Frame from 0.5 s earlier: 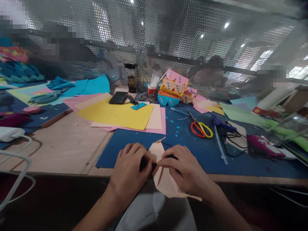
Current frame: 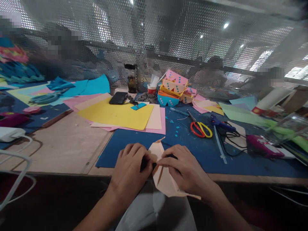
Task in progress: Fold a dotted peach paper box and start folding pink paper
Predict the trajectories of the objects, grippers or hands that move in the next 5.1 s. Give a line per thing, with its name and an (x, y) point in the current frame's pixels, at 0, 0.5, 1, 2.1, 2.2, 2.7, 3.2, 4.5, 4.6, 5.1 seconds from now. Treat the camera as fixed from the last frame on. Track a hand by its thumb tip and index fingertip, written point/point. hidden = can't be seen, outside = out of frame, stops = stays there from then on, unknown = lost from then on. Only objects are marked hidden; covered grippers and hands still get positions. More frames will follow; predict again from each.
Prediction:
left hand: (147, 158)/(149, 160) (151, 158)/(157, 161) (145, 170)/(157, 164) (147, 181)/(159, 168) (149, 182)/(159, 168) (150, 182)/(159, 169) (149, 185)/(158, 167) (149, 182)/(159, 168) (151, 182)/(159, 167) (154, 180)/(159, 169)

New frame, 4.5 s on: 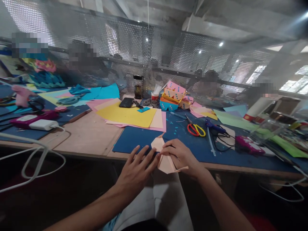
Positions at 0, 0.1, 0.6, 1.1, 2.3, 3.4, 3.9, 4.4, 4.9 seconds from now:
folded peach paper: (163, 157) (163, 157) (163, 155) (159, 142) (149, 136) (152, 138) (152, 142) (149, 145) (148, 146)
left hand: (152, 168)/(160, 156) (154, 168)/(161, 156) (157, 164)/(161, 156) (149, 147)/(154, 145) (140, 144)/(146, 144) (147, 144)/(150, 143) (148, 146)/(149, 146) (149, 151)/(147, 148) (150, 152)/(147, 150)
right hand: (167, 154)/(161, 153) (168, 153)/(161, 153) (171, 151)/(163, 149) (171, 143)/(165, 138) (168, 136)/(166, 135) (167, 142)/(164, 144) (166, 145)/(162, 144) (164, 150)/(160, 151) (165, 151)/(159, 151)

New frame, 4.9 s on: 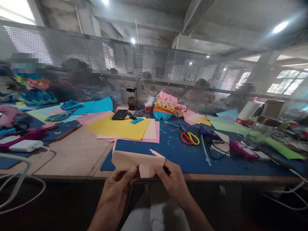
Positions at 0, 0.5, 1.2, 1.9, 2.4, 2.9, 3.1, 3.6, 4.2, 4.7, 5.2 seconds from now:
folded peach paper: (139, 161) (139, 160) (142, 158) (144, 157) (143, 157) (151, 142) (152, 136) (149, 134) (149, 133) (143, 128) (141, 129)
left hand: (139, 168)/(137, 166) (140, 163)/(138, 158) (142, 161)/(140, 160) (144, 159)/(143, 161) (143, 160)/(142, 161) (137, 142)/(140, 135) (132, 126)/(137, 123) (143, 122)/(143, 122) (152, 118)/(150, 123) (152, 110)/(150, 118) (150, 114)/(149, 118)
right hand: (156, 166)/(151, 166) (155, 166)/(150, 164) (158, 164)/(152, 159) (159, 163)/(153, 160) (161, 160)/(158, 161) (169, 138)/(165, 144) (168, 130)/(165, 138) (163, 120)/(163, 120) (152, 109)/(152, 115) (152, 107)/(152, 110) (151, 111)/(149, 110)

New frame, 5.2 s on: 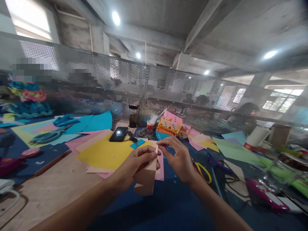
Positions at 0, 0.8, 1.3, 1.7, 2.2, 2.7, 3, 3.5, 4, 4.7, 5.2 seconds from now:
folded peach paper: (147, 174) (163, 162) (165, 160) (165, 159) (165, 160) (164, 161) (164, 161) (164, 159) stops
left hand: (159, 153)/(157, 157) (151, 147)/(152, 148) (154, 150)/(151, 148) (152, 152)/(154, 152) (154, 151)/(154, 153) (154, 157)/(151, 159) (154, 158)/(152, 158) (153, 154)/(153, 155) (152, 154)/(154, 154) (152, 157)/(153, 158) (153, 157)/(154, 159)
right hand: (160, 146)/(157, 145) (161, 154)/(161, 155) (165, 156)/(164, 158) (165, 157)/(164, 159) (165, 158)/(164, 160) (163, 159)/(162, 161) (163, 160)/(162, 161) (164, 158)/(163, 161) (164, 158)/(162, 160) (163, 158)/(161, 160) (164, 157)/(163, 159)

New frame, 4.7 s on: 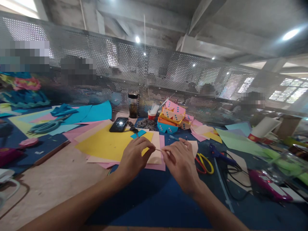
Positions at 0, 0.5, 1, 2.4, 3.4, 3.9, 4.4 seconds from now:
folded peach paper: (167, 153) (167, 151) (166, 152) (170, 149) (161, 153) (158, 152) (155, 150)
left hand: (153, 148)/(154, 150) (154, 148)/(155, 151) (154, 150)/(153, 153) (158, 150)/(157, 142) (151, 140)/(148, 143) (145, 134)/(144, 134) (142, 131)/(141, 130)
right hand: (165, 151)/(162, 152) (166, 149)/(164, 150) (164, 151)/(163, 153) (167, 147)/(165, 146) (179, 137)/(177, 135) (176, 138)/(173, 146) (171, 141)/(167, 150)

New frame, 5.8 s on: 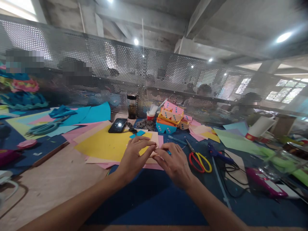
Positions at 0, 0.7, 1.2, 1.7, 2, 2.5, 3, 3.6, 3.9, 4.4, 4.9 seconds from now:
folded peach paper: (152, 155) (159, 156) (159, 161) (156, 161) (153, 157) (154, 155) stops
left hand: (156, 147)/(158, 146) (156, 150)/(157, 154) (157, 152)/(158, 156) (157, 152)/(157, 156) (156, 153)/(157, 157) (156, 152)/(156, 155) stops
right hand: (155, 157)/(154, 151) (162, 148)/(160, 144) (162, 149)/(162, 152) (162, 150)/(162, 153) (161, 151)/(162, 154) (160, 150)/(161, 150) (160, 151)/(159, 149) (161, 153)/(159, 154) (161, 154)/(159, 156) (159, 153)/(157, 154) (161, 152)/(160, 155)

